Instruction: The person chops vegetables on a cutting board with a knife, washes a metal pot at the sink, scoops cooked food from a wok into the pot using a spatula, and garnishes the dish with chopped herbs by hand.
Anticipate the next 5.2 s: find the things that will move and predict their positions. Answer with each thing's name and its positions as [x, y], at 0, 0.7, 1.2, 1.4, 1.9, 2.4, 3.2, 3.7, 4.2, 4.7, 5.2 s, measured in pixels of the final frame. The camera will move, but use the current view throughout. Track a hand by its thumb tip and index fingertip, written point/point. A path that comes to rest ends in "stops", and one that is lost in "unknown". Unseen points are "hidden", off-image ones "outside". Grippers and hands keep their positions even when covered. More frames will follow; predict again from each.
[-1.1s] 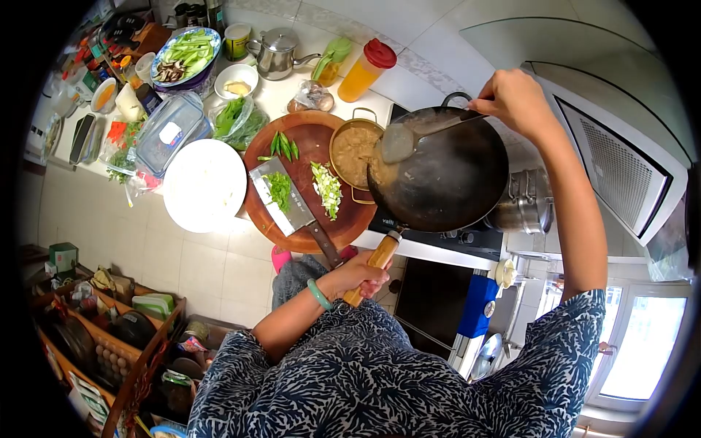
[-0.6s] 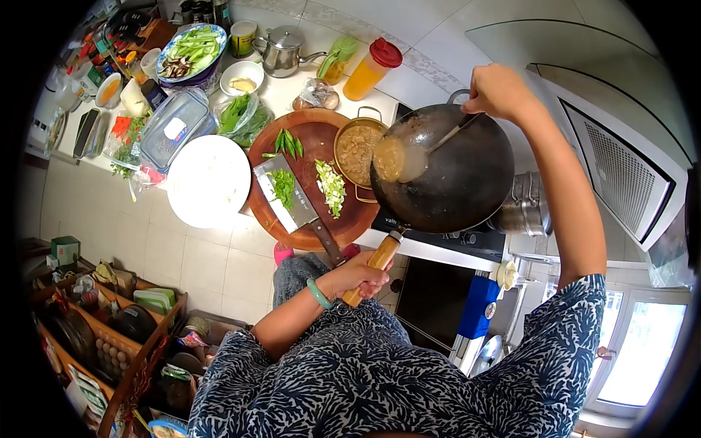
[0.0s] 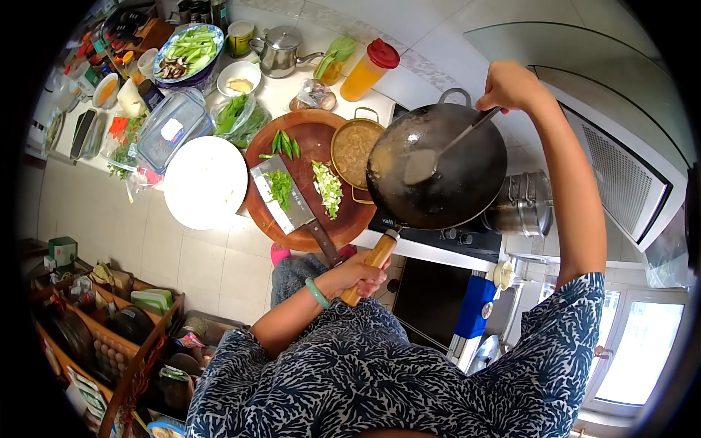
black wok with wooden handle: [437, 168] [439, 166] [442, 171] [446, 174] [446, 174] [447, 179] [452, 175] [445, 165] stops
metal spatula with dark handle: [441, 151] [437, 150] [464, 152] [489, 166] [416, 146] [425, 152] [474, 195] [453, 185] stops
chopped green herbs: [279, 187] [279, 187] [279, 187] [279, 187] [279, 187] [279, 187] [279, 187] [279, 187] [284, 189] [277, 182] [371, 141]
left hand: [385, 279]/[384, 268] [388, 279]/[388, 268] [386, 283]/[384, 272] [388, 285]/[386, 274] [391, 282]/[389, 271] [395, 282]/[393, 272] [439, 254]/[432, 249] [448, 241]/[440, 239] [306, 202]/[294, 181] [286, 189]/[284, 180] [375, 145]/[382, 136]
right hand: [484, 104]/[496, 103] [467, 114]/[473, 96] [507, 106]/[520, 106] [528, 117]/[537, 111] [475, 113]/[488, 117] [479, 128]/[492, 132] [498, 234]/[498, 232] [473, 224]/[475, 216] [489, 230]/[480, 226] [482, 248]/[474, 246] [484, 254]/[476, 250]

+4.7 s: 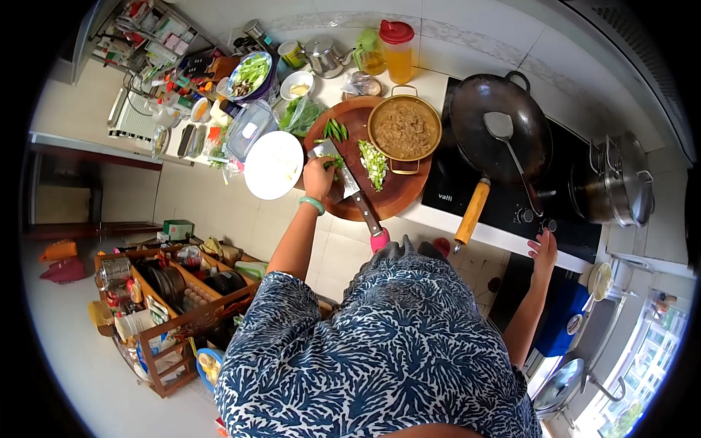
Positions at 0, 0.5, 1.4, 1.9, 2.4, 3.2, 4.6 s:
chopped green herbs: [332, 162] [395, 114] [403, 124] stops
left hand: [334, 166]/[331, 159] [389, 116]/[395, 107] [408, 88]/[407, 81] [330, 148]/[326, 137] [341, 160]/[337, 156] [395, 106]/[394, 96] [399, 89]/[400, 89]
right hand: [548, 230]/[544, 228] [551, 238]/[546, 235] [538, 240]/[534, 237] [515, 244]/[515, 242] [504, 242]/[506, 239] [475, 259]/[479, 257] [418, 176]/[411, 180]

